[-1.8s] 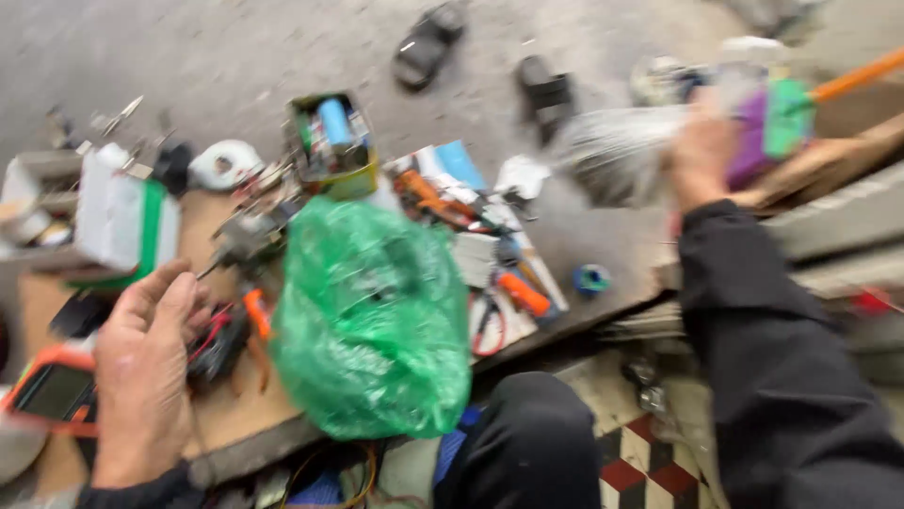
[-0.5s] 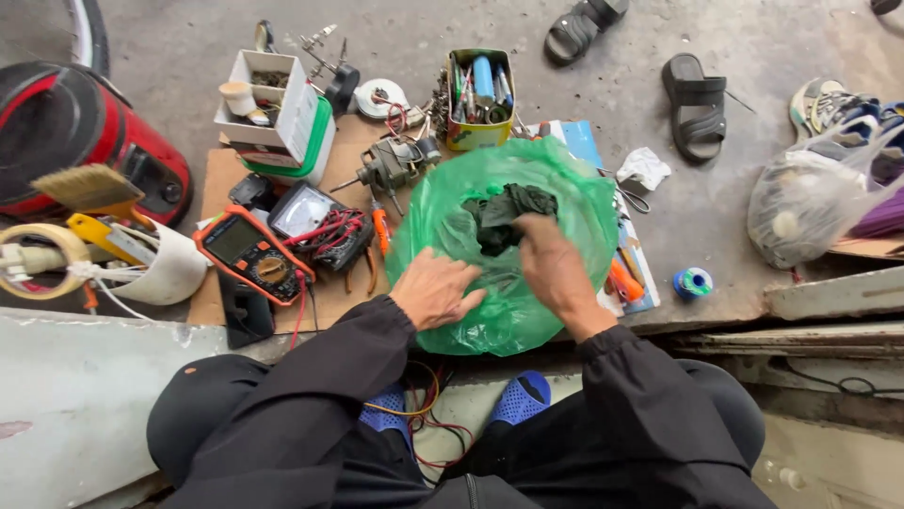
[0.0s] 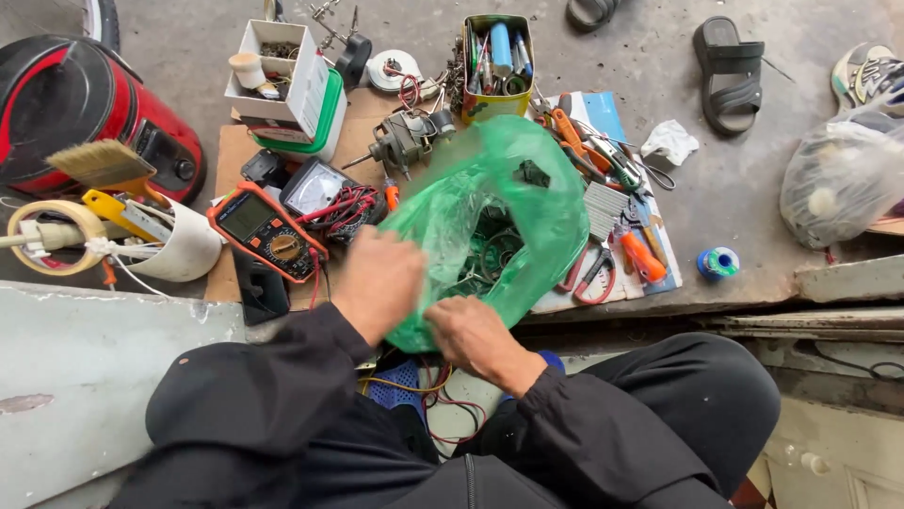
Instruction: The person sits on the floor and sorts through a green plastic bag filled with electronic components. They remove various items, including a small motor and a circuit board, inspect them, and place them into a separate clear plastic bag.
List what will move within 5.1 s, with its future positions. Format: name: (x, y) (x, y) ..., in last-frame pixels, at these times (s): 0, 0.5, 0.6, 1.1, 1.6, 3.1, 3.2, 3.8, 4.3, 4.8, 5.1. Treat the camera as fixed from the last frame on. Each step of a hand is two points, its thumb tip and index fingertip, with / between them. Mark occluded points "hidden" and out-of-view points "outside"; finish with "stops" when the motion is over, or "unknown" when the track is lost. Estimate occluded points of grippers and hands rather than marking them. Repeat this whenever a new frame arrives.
green plastic bag: (487, 233) (498, 253) (496, 256) (508, 238) (516, 220) (518, 212) (519, 206) (520, 212) (521, 221) (514, 218) (513, 224)
left hand: (420, 277)/(415, 273) (408, 295)/(393, 255) (405, 306)/(388, 261) (485, 231)/(488, 194) (502, 177)/(492, 169) (502, 158)/(495, 135) (534, 174)/(529, 159) (532, 268)/(544, 239) (523, 229)/(510, 240) (477, 208)/(480, 223) (462, 200)/(467, 219)
right hand: (438, 329)/(445, 330) (522, 299)/(521, 298) (533, 305)/(539, 295) (538, 209)/(558, 202) (560, 178)/(580, 188) (581, 191)/(577, 178) (584, 177)/(571, 172) (576, 161)/(585, 146) (574, 209)/(582, 197) (549, 231)/(553, 229) (562, 229)/(574, 208)

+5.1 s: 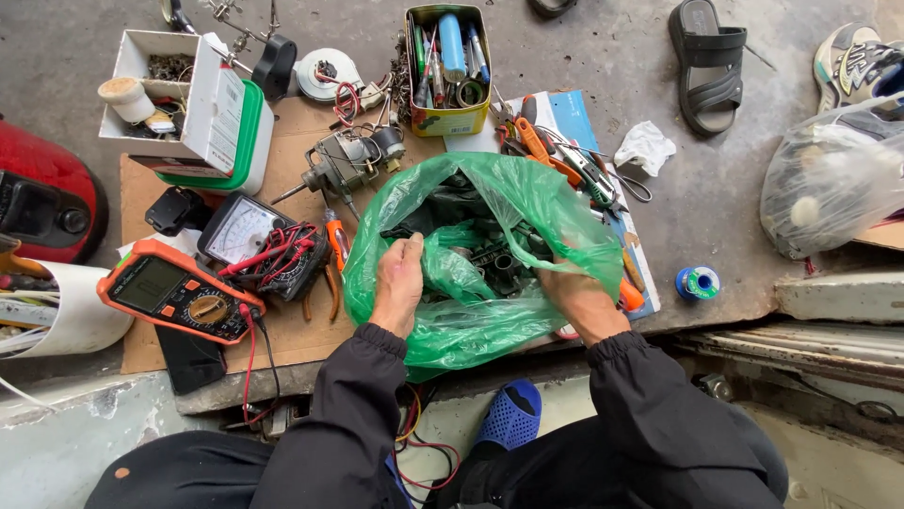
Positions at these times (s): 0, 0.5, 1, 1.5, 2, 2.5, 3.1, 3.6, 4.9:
green plastic bag: (480, 262) (495, 262) (482, 270) (462, 271) (474, 275) (480, 280) (480, 283) (479, 283) (471, 313)
small round motor with wires: hidden hidden hidden hidden (518, 301) (522, 303) (529, 312) (528, 303) (582, 277)
tan switch block with circuit board: hidden hidden (456, 298) (456, 298) (456, 298) (456, 298) (456, 298) (456, 298) (464, 263)
left hand: (418, 238)/(426, 256) (474, 248)/(449, 252) (448, 288)/(434, 244) (428, 267)/(416, 224) (442, 313)/(453, 280) (452, 344)/(452, 311) (450, 347)/(453, 315) (450, 348)/(452, 316) (445, 333)/(439, 283)
right hand: (537, 258)/(548, 233) (592, 261)/(579, 241) (535, 331)/(536, 309) (489, 307)/(530, 289) (497, 322)/(544, 294) (508, 327)/(542, 290) (499, 318)/(536, 296) (544, 289)/(539, 318) (634, 245)/(605, 302)

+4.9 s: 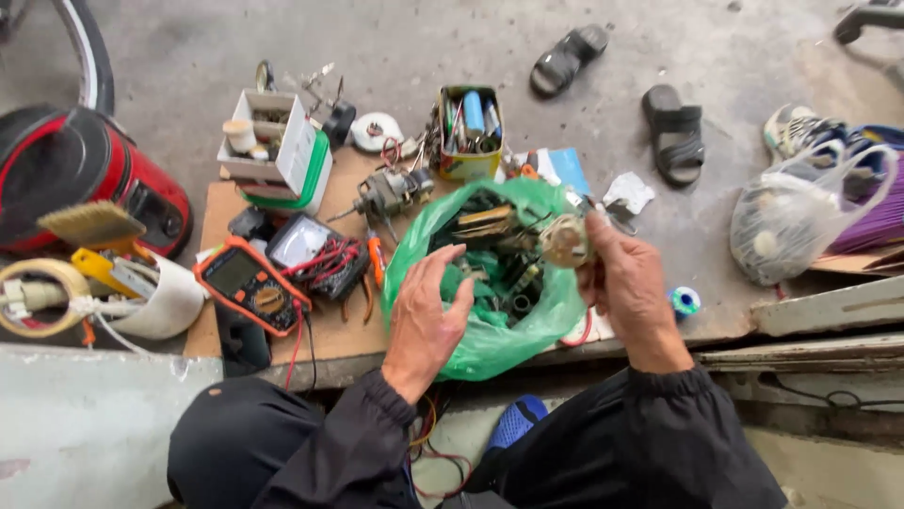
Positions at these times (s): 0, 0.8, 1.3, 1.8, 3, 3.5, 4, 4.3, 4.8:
green plastic bag: (487, 279) (501, 294) stops
small round motor with wires: (565, 242) (529, 241) (496, 203) (374, 256) (297, 328) (309, 339) (342, 353) (358, 349) (392, 347)
tan switch block with circuit board: (484, 223) (486, 252) (487, 268) (450, 321) (410, 356) (414, 345) (429, 342) (443, 338) (449, 324)
left hand: (469, 285)/(466, 247) (528, 229)/(529, 218) (490, 189)/(476, 193) (357, 262)/(359, 259) (287, 346)/(277, 336) (311, 360)/(278, 336) (360, 369)/(324, 336) (376, 366)/(338, 333) (399, 372)/(370, 337)
right hand: (596, 213)/(582, 260) (545, 205)/(550, 254) (514, 260)/(515, 263) (454, 316)/(464, 301) (442, 348)/(442, 350) (441, 348)/(437, 332) (444, 345)/(445, 330) (454, 339)/(464, 319) (468, 340)/(493, 305)

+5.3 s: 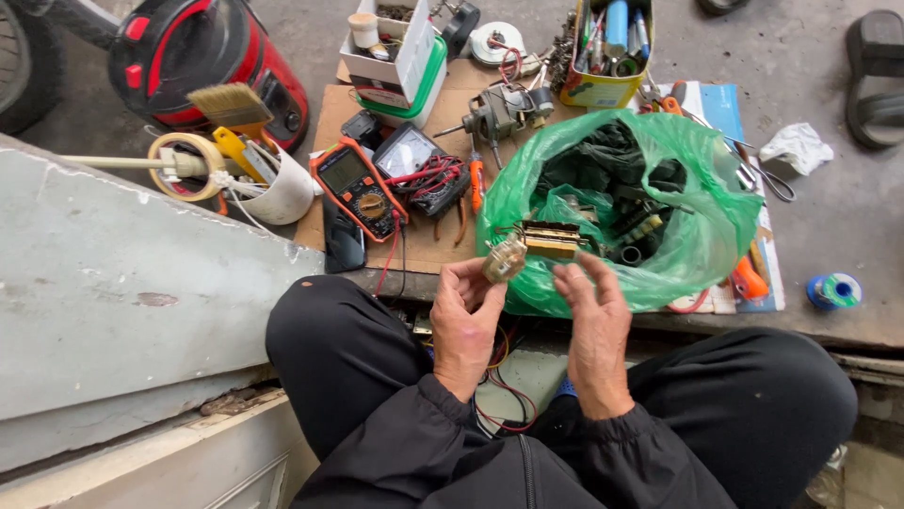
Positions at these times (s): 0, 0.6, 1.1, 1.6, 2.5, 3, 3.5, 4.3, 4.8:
small round motor with wires: (504, 260) (564, 284) (573, 288) (565, 289) (528, 288) (507, 283) (504, 283) (499, 285) (496, 287)
left hand: (509, 285)/(490, 264) (546, 294)/(539, 268) (552, 287)/(546, 284) (545, 281)/(536, 288) (526, 306)/(521, 283) (496, 296)/(487, 269) (492, 294)/(479, 268) (504, 302)/(475, 267) (498, 302)/(475, 265)
right hand: (572, 272)/(582, 253) (593, 280)/(563, 261) (600, 280)/(567, 266) (581, 280)/(570, 268) (513, 304)/(546, 261) (538, 303)/(551, 263) (541, 300)/(548, 265) (537, 304)/(543, 272) (533, 306)/(537, 274)

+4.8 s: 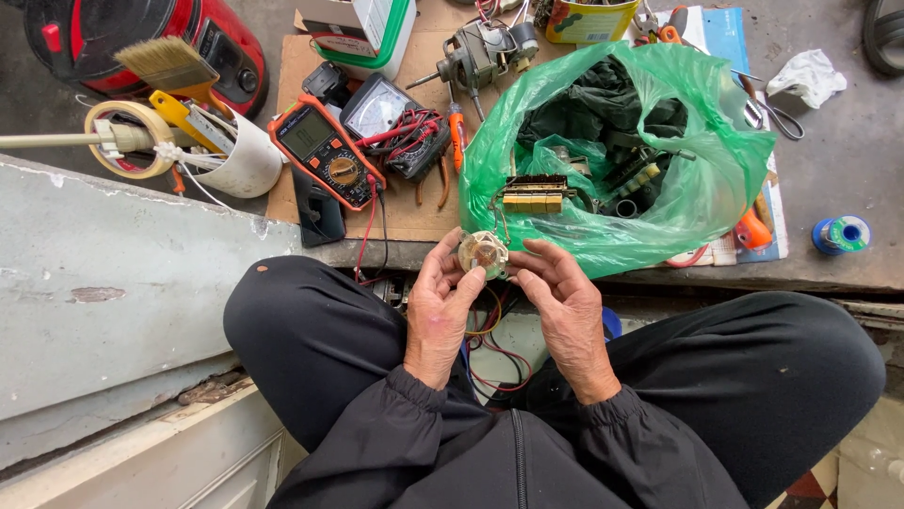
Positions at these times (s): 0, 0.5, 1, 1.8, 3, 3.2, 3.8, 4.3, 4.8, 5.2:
small round motor with wires: (483, 254) (484, 255) (487, 260) (532, 289) hidden hidden hidden (719, 183) (670, 154) (645, 146)
tan switch block with circuit board: (534, 194) (534, 194) (534, 194) (534, 194) (540, 211) (545, 189) (578, 116) (546, 126) (601, 54) (598, 62)
left hand: (486, 271)/(460, 231) (492, 276)/(465, 229) (493, 279)/(482, 238) (503, 253)/(507, 234) (520, 229)/(518, 207) (528, 222)/(525, 190) (548, 110)/(542, 96) (594, 33)/(571, 90) (601, 24)/(599, 36) (615, 64)/(589, 4)
right hand: (523, 273)/(528, 239) (524, 275)/(527, 241) (532, 241)/(519, 238) (545, 247)/(538, 236) (543, 280)/(540, 268) (551, 275)/(549, 262) (629, 160)/(629, 83) (661, 150)/(643, 174) (680, 66)/(643, 87) (659, 64)/(634, 65)

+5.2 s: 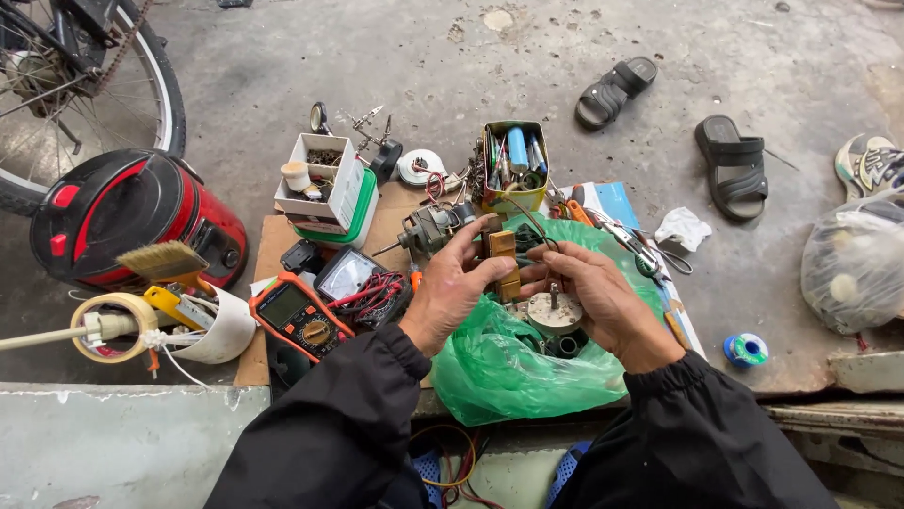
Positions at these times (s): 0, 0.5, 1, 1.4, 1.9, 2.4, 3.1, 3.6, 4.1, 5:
small round motor with wires: (554, 311) (553, 309) (528, 319) (522, 321) (529, 314) (528, 318) (533, 313) stops
tan switch block with circuit board: (501, 263) (495, 267) (453, 251) (448, 247) (466, 236) stops
left hand: (515, 262)/(491, 216) (509, 258)/(491, 220) (440, 216)/(462, 212) (434, 213)/(464, 214) (445, 227)/(464, 233) (440, 240)/(459, 244) (437, 235)/(459, 243) (442, 246)/(457, 244) (441, 247)/(459, 230) (437, 243)/(457, 234)
right hand: (549, 253)/(533, 252) (540, 251)/(527, 250) (514, 247)/(497, 254) (512, 242)/(492, 243) (525, 231)/(505, 232) (515, 237)/(499, 240) (526, 233)/(509, 231) (527, 231)/(509, 233) (535, 234)/(520, 231) (539, 236)/(521, 231)

